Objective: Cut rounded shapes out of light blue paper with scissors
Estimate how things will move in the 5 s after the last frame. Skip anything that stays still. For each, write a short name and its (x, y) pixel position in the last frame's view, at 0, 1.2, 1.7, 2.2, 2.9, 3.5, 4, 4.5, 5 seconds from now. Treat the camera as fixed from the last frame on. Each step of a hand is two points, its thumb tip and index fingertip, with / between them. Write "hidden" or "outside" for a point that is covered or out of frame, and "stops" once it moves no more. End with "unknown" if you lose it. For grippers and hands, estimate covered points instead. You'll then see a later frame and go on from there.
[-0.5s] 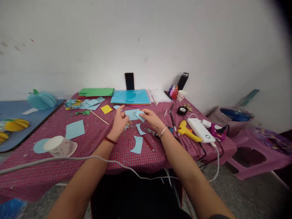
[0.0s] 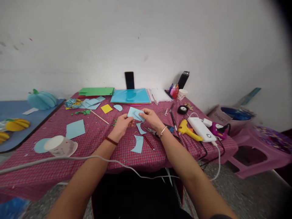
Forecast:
left hand: (134, 118)/(133, 119) (140, 120)/(138, 119) (133, 115)/(132, 117) (131, 113)/(129, 116) (133, 114)/(133, 116) (129, 112)/(135, 114) (130, 113)/(135, 115) (129, 112)/(135, 114) (132, 114)/(133, 116)
right hand: (140, 114)/(140, 115) (138, 117)/(140, 118) (140, 112)/(139, 110) (141, 108)/(141, 114) (140, 111)/(143, 114) (141, 112)/(143, 114) (140, 113)/(142, 115) (140, 113)/(142, 116) (143, 107)/(142, 110)

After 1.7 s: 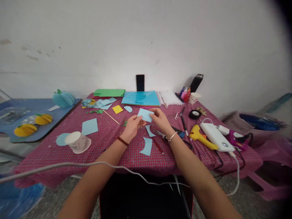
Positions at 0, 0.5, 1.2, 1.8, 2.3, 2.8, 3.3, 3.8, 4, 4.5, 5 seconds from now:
left hand: (143, 117)/(142, 118) (141, 114)/(139, 117) (143, 115)/(143, 118) (139, 113)/(144, 116) (140, 115)/(145, 117) (139, 114)/(145, 116) (141, 116)/(143, 118) (142, 115)/(143, 118) (142, 115)/(143, 118) (139, 112)/(143, 117) (139, 111)/(140, 120)
right hand: (150, 115)/(149, 112) (151, 110)/(150, 116) (150, 113)/(153, 116) (151, 114)/(152, 116) (150, 115)/(151, 117) (150, 115)/(152, 118) (154, 110)/(152, 113) (150, 110)/(149, 121) (148, 114)/(149, 120) (148, 115)/(150, 121) (148, 115)/(151, 121)

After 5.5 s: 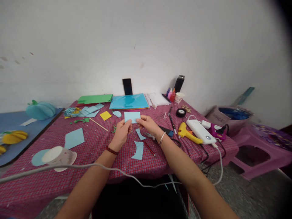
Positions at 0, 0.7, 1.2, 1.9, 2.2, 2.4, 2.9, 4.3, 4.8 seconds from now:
black-handled scissors: (152, 137) (152, 137) (152, 137) (164, 145) (172, 141) (166, 141) (145, 150) (143, 148) (143, 149)
light blue paper piece: (132, 117) (128, 117) (125, 117) (124, 115) (122, 111) (125, 115) (123, 125) (122, 127) (122, 127)
left hand: (132, 120)/(131, 125) (132, 120)/(129, 120) (130, 120)/(128, 121) (128, 119)/(126, 121) (127, 116)/(125, 117) (130, 120)/(128, 123) (131, 128)/(129, 128) (131, 130)/(131, 133) (131, 131)/(131, 134)
right hand: (136, 120)/(138, 123) (133, 123)/(137, 125) (137, 120)/(136, 119) (177, 152)/(167, 143) (173, 146)/(171, 139) (163, 151)/(160, 132) (146, 161)/(138, 144) (144, 157)/(137, 144) (143, 158)/(137, 145)

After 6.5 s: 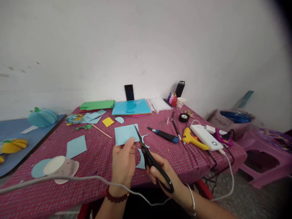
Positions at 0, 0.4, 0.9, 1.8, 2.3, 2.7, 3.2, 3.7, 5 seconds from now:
black-handled scissors: (149, 158) (149, 159) (150, 158) (151, 158) (153, 158) (154, 158) (159, 161) (161, 162) (164, 166)
light blue paper piece: (127, 134) (126, 134) (131, 139) (132, 138) (132, 138) (133, 137) (135, 138) (136, 141) (145, 157)
left hand: (135, 137)/(132, 138) (134, 137)/(130, 137) (138, 143)/(137, 144) (137, 143)/(136, 141) (138, 143)/(138, 139) (138, 143)/(139, 139) (139, 146)/(139, 143) (139, 149)/(139, 147) (147, 165)/(146, 167)
right hand: (151, 169)/(142, 156) (150, 170)/(142, 156) (151, 170)/(143, 153) (155, 169)/(146, 162) (157, 169)/(152, 167) (159, 170)/(152, 166) (165, 173)/(151, 162) (166, 175)/(155, 168) (169, 179)/(155, 167)

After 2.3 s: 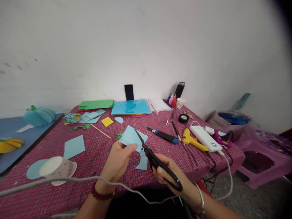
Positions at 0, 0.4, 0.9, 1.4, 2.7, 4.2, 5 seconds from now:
black-handled scissors: (154, 159) (155, 159) (160, 162) (162, 163) (165, 167) (171, 169) (174, 168)
light blue paper piece: (133, 138) (133, 137) (136, 139) (137, 141) (145, 158) (144, 166) (143, 174)
left hand: (139, 143)/(139, 140) (139, 143)/(139, 139) (140, 147)/(140, 143) (140, 150)/(140, 148) (148, 166)/(147, 169) (143, 176)/(142, 176) (138, 183)/(140, 183)
right hand: (158, 171)/(152, 169) (160, 171)/(152, 167) (166, 175)/(152, 163) (167, 177)/(156, 170) (170, 181)/(156, 168) (175, 184)/(160, 168) (181, 183)/(165, 170)

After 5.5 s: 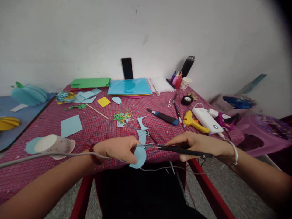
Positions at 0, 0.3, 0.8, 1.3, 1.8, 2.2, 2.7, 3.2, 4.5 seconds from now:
black-handled scissors: (173, 149) (168, 139) (162, 127) (159, 126) (166, 127) (171, 127) stops
light blue paper piece: (140, 156) (139, 157) (139, 137) (140, 136) (131, 124) (127, 118) (134, 120) (127, 114) (132, 109)
left hand: (133, 163)/(134, 164) (134, 163)/(134, 164) (142, 144)/(142, 145) (144, 140)/(142, 142) (132, 128)/(134, 123) (123, 114)/(122, 118) (128, 120)/(128, 123) (121, 110)/(120, 109) (134, 113)/(131, 119)

